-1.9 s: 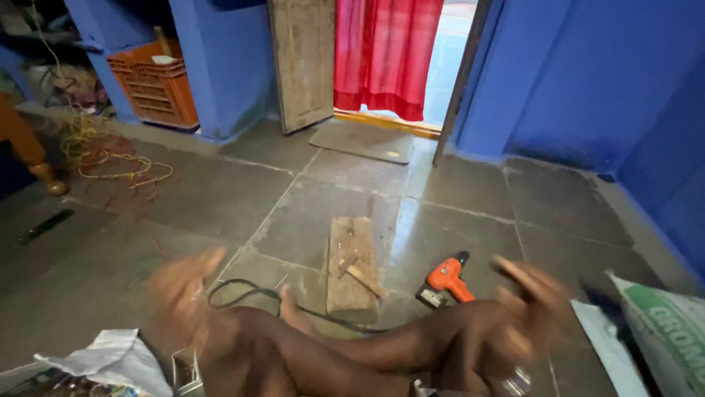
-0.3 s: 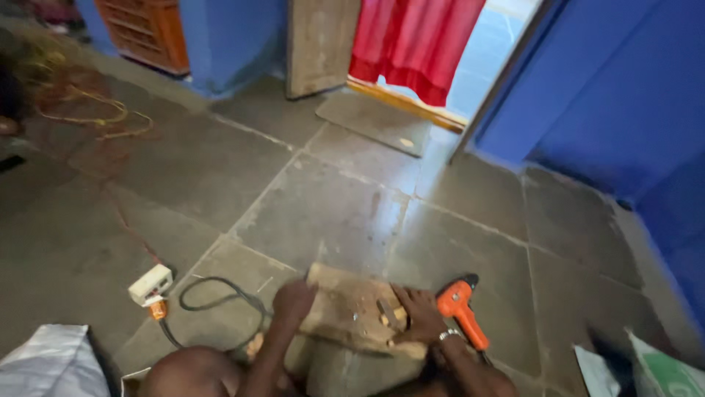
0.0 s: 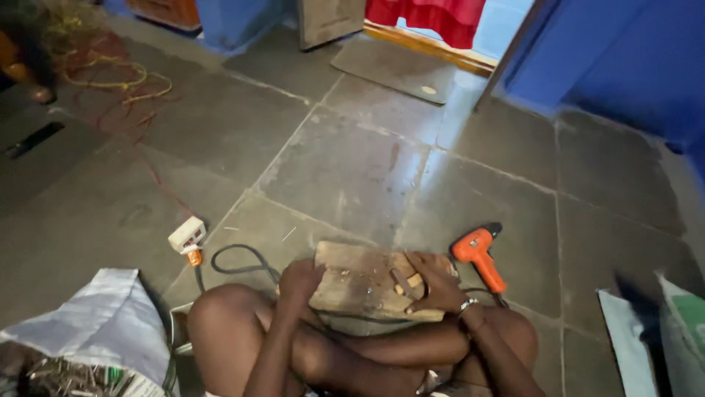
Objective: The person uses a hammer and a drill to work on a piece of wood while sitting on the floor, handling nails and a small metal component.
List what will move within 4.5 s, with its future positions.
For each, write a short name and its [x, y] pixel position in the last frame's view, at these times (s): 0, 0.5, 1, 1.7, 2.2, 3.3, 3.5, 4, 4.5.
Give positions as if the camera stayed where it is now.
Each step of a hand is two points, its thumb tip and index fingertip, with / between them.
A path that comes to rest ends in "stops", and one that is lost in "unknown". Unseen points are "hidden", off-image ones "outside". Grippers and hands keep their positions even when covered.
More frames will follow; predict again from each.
wooden block: [377, 282] [363, 312] [365, 297] [369, 293] [363, 292] [355, 290] [358, 288] [356, 295] [349, 295]
wooden-handled hammer: [409, 282] [405, 306] [459, 315] [433, 335] [432, 328] [418, 324] [463, 311] [431, 306] [421, 308]
left hand: [321, 272]/[312, 274] [328, 281]/[334, 264] [337, 269]/[341, 260] [324, 264]/[318, 251] [323, 263]/[318, 251] [318, 263]/[314, 256] [318, 264]/[314, 257] [318, 268]/[314, 263] [298, 257]/[303, 255]
right hand: [408, 319]/[408, 262] [424, 313]/[423, 296] [456, 349]/[452, 344] [429, 346]/[433, 347] [434, 342]/[436, 336] [415, 350]/[419, 352] [452, 346]/[453, 346] [427, 345]/[427, 336] [413, 343]/[415, 340]

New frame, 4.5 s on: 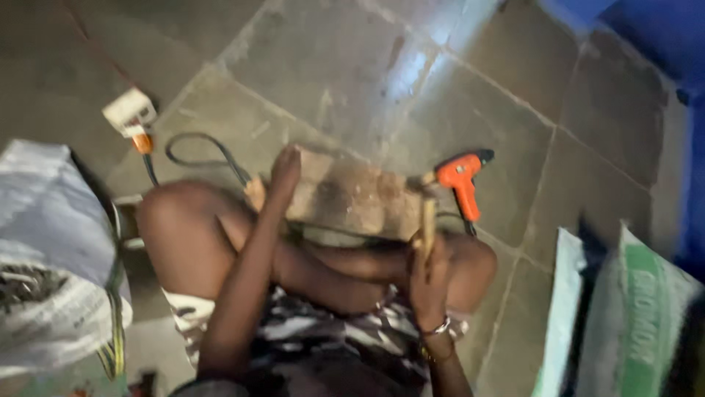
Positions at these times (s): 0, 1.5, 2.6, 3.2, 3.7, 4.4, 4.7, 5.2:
wooden block: [355, 196] [351, 208] [349, 203] [376, 204] stops
wooden-handled hammer: [427, 216] [392, 237] [499, 308] hidden hidden hidden hidden hidden
left hand: [295, 149]/[299, 147] [295, 150]/[296, 144] [293, 150]/[286, 148] [193, 114]/[185, 108] [221, 236]/[217, 228] [1, 244]/outside outside outside
right hand: [416, 249]/[417, 245] [388, 245]/[394, 238] [469, 278]/[471, 275] [314, 232]/[316, 213] [234, 224]/[225, 201] [254, 210]/[246, 205] [254, 202]/[245, 200] [239, 206]/[240, 197]

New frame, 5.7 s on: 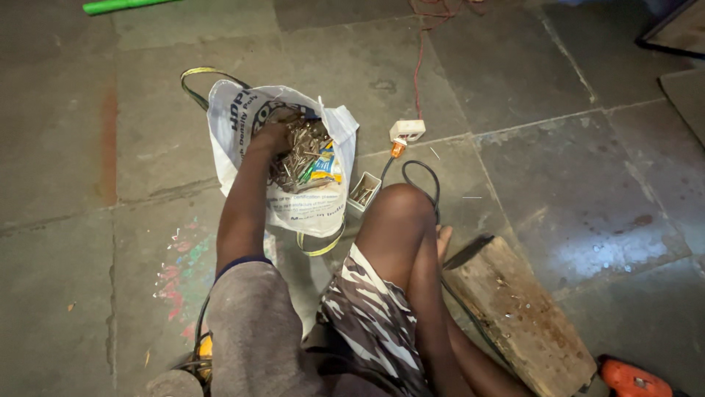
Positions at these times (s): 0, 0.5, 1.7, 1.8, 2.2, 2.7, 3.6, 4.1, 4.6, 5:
wooden-handled hammer: hidden hidden hidden hidden outside outside [586, 291] [586, 295] [565, 293] [571, 304]
metal nail: hidden hidden [331, 188] [352, 213] [494, 288] [527, 272] [530, 274] [525, 276] [522, 272] [515, 282]
left hand: [290, 138]/[290, 132] [280, 136]/[286, 122] [332, 191]/[340, 170] [351, 212]/[357, 194] [481, 280]/[494, 279] [537, 273]/[541, 269] [536, 274]/[538, 267] [534, 274]/[535, 268] [526, 258]/[531, 255] [508, 243]/[504, 243]
right hand: [429, 228]/[429, 225] [430, 228]/[436, 220] [425, 234]/[422, 239] [429, 254]/[427, 261] outside outside [570, 321]/[571, 316] [568, 320]/[563, 322] [552, 310]/[552, 315] [556, 319]/[558, 323]

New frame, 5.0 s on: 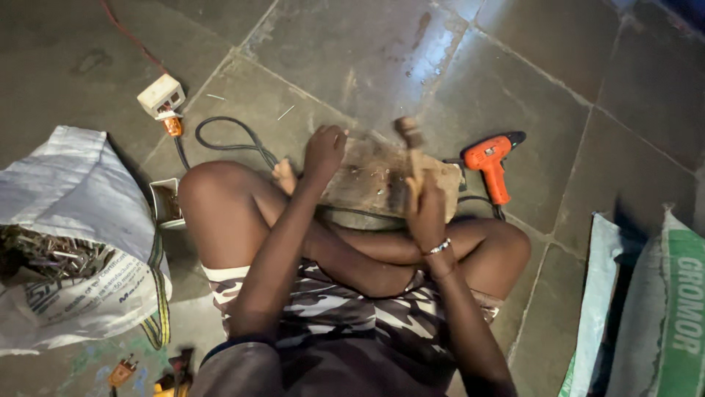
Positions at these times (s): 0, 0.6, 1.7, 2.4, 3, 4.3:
wooden-handled hammer: [413, 157] [419, 152] [428, 160] [459, 225] [425, 227] [1, 341]
left hand: [343, 135]/[341, 136] [341, 134]/[338, 134] [356, 146]/[357, 139] [386, 149]/[385, 147] [391, 139]/[392, 134] outside
right hand: [411, 179]/[415, 178] [419, 177]/[420, 173] [430, 184]/[427, 187] [448, 243]/[441, 247] [426, 247]/[432, 245] [417, 301]/[421, 278]

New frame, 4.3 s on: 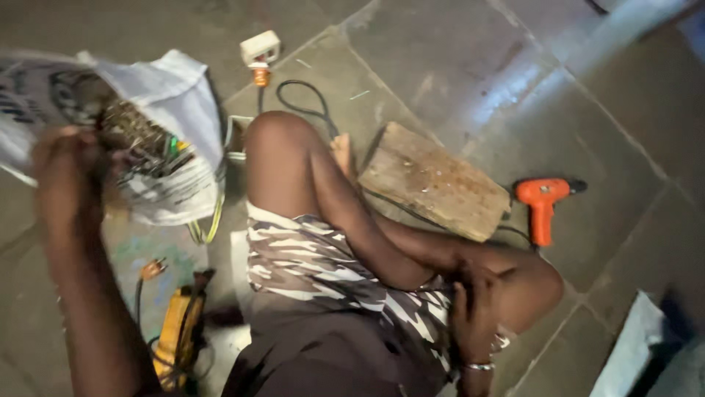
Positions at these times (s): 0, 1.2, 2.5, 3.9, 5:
wooden-handled hammer: [110, 193] hidden [146, 174] stops
small white box of nails: [237, 137] [234, 142] [391, 233] [422, 202] [418, 201]
left hand: [74, 136]/[81, 136] [243, 164]/[218, 149] [363, 253]/[366, 224] [392, 217]/[401, 184] [415, 223]/[417, 187]
right hand: [457, 283]/[468, 263] [466, 280]/[469, 263] [402, 277]/[405, 249] [467, 244]/[478, 235] [459, 220]/[449, 203]

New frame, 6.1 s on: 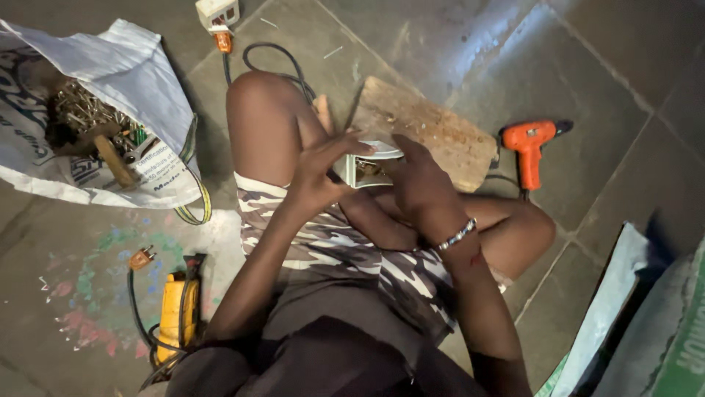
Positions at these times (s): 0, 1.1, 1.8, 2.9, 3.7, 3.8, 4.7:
small white box of nails: [370, 164] [351, 175] [358, 171] [355, 164] [368, 184] [371, 188] [429, 231]
left hand: [366, 179]/[366, 149] [360, 194]/[357, 162] [359, 186]/[354, 158] [357, 176]/[359, 149] [369, 194]/[380, 170] [372, 199]/[384, 174] [423, 247]/[427, 209]
right hand: [381, 189]/[378, 163] [369, 186]/[351, 173] [377, 183]/[374, 171] [379, 181]/[378, 168] [377, 197]/[378, 170] [384, 203]/[383, 175] [490, 240]/[490, 220]

